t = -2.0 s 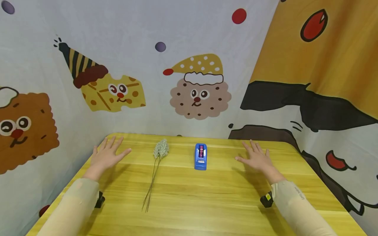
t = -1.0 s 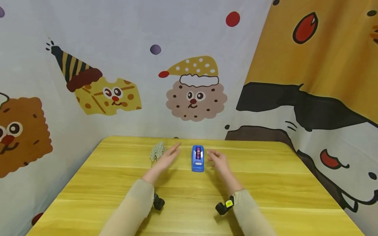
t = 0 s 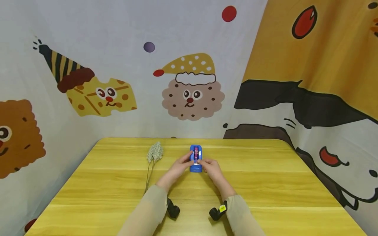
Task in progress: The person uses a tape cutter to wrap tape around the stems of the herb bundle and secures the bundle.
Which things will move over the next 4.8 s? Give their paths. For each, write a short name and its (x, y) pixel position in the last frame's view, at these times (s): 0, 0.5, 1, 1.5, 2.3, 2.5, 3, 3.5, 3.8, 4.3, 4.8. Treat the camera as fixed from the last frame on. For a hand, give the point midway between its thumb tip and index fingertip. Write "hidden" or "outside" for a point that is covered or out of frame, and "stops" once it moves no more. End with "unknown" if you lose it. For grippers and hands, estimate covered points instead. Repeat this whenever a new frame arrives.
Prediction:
clear tape strip: hidden hidden hidden hidden hidden hidden (196, 162) (197, 166) (197, 168) (197, 170) (197, 172)
right hand: (199, 162) (196, 162) (196, 162) (197, 161) (196, 161) (195, 163) (196, 166) (197, 171) (197, 173) (198, 177) (199, 180)

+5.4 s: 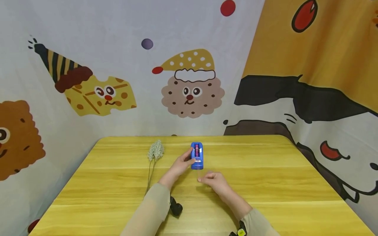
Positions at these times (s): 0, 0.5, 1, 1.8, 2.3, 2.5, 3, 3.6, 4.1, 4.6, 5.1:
dried herb bundle: (154, 159) (154, 159) (154, 159) (154, 159) (154, 159) (154, 159) (154, 159) (154, 160) (155, 160) (151, 153) (148, 133)

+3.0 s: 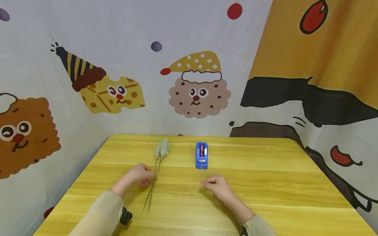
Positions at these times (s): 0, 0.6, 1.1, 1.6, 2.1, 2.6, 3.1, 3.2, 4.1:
dried herb bundle: (160, 157) (160, 157) (160, 157) (157, 150) (155, 131) (167, 140) (183, 184) (188, 195) (213, 195)
left hand: (155, 177) (156, 182) (156, 182) (150, 175) (148, 160) (144, 159) (152, 181) (157, 187) (186, 189)
right hand: (203, 187) (203, 187) (202, 187) (203, 187) (203, 184) (204, 183) (206, 182) (205, 182) (206, 176)

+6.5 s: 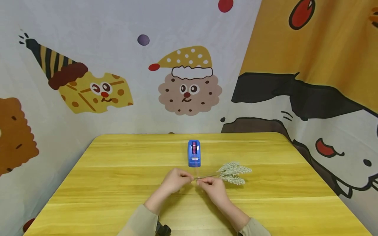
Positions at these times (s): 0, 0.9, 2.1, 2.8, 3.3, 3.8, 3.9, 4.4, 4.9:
dried herb bundle: (220, 174) (217, 171) (217, 171) (217, 172) (217, 172) (217, 173) (217, 173) (217, 174) (205, 176)
right hand: (198, 183) (197, 180) (197, 180) (196, 180) (197, 179) (196, 178) (196, 178) (196, 179) (205, 173)

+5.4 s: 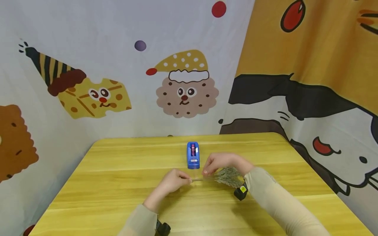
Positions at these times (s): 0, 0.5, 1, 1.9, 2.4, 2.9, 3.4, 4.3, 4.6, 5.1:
dried herb bundle: (217, 178) (217, 178) (218, 177) (218, 179) (218, 180) (217, 181) (222, 179) (231, 169) stops
right hand: (204, 174) (205, 183) (205, 183) (204, 183) (203, 183) (202, 183) (202, 182) stops

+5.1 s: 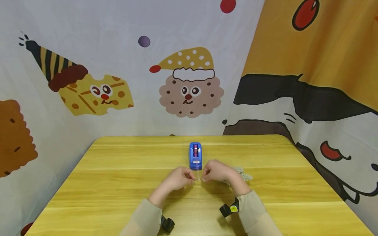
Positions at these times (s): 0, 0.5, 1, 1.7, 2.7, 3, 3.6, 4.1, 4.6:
left hand: (195, 183) (195, 183) (195, 180) (195, 178) (195, 179) (194, 179) stops

